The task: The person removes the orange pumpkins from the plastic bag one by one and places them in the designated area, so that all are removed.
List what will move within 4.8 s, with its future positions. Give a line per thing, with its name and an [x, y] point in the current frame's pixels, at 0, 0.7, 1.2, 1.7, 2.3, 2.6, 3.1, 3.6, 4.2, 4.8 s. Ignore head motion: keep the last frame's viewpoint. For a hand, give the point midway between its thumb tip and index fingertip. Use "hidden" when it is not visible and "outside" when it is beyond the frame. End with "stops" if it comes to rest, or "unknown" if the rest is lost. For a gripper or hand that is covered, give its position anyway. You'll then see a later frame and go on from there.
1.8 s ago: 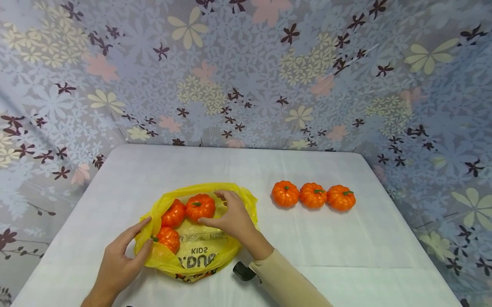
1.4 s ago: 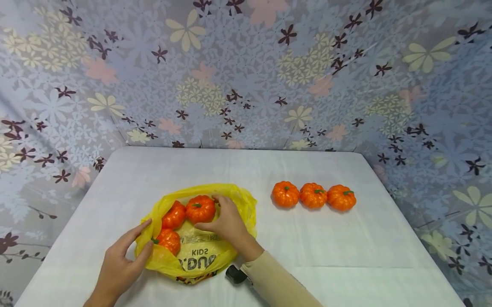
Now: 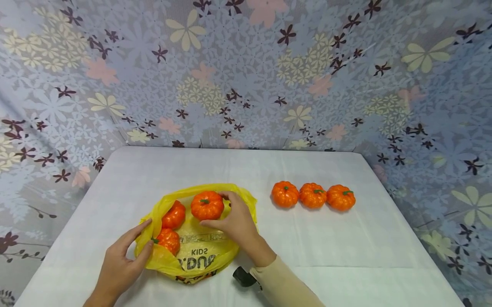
small orange pumpkin: [208, 206] [247, 203] [285, 211] [320, 218] [348, 227] stops
right hand: [217, 207] [255, 205] [293, 212] [329, 218] [357, 228] [361, 231] [361, 231] [368, 224] [342, 218] [292, 219]

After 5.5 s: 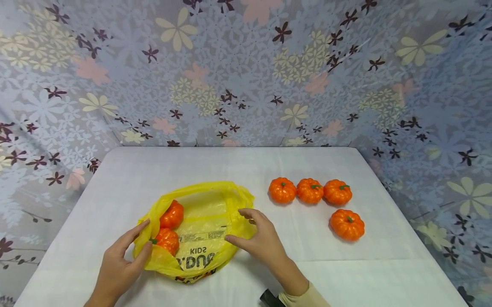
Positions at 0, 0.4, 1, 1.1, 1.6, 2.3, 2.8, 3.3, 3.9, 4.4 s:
small orange pumpkin: [166, 242] [166, 242] [166, 242] [166, 242] [166, 242] [167, 242] [172, 241] [179, 239] [197, 222] [227, 207]
right hand: [239, 222] [212, 221] [186, 231] [184, 233] [179, 239] [179, 241] [183, 240] [192, 237] [211, 221] [241, 208]

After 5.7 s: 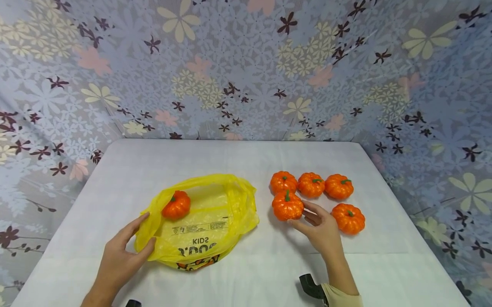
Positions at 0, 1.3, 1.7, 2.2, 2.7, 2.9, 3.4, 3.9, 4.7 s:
small orange pumpkin: [288, 206] [313, 217] stops
right hand: [300, 210] [324, 223] [330, 221] [312, 209] [285, 207] [277, 209] [268, 211] [245, 211] [210, 210]

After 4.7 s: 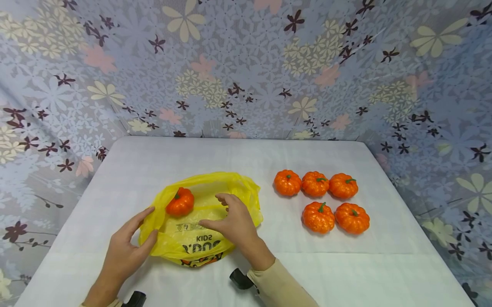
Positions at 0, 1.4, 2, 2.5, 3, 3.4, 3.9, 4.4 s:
small orange pumpkin: [180, 202] [180, 202] [180, 202] [185, 204] [189, 209] [192, 209] [210, 202] [254, 199]
right hand: [215, 209] [193, 207] [191, 205] [195, 205] [199, 209] [205, 210] [223, 205] [265, 202]

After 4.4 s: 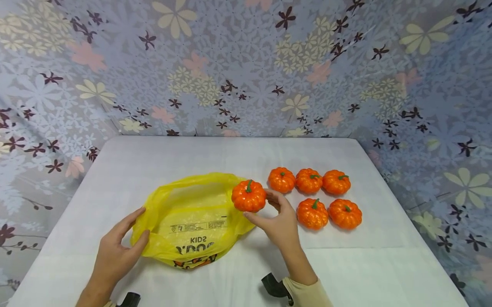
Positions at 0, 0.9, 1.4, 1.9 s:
small orange pumpkin: [248, 197] [275, 208] [278, 212] [279, 214]
right hand: [259, 200] [284, 212] [287, 218] [289, 218]

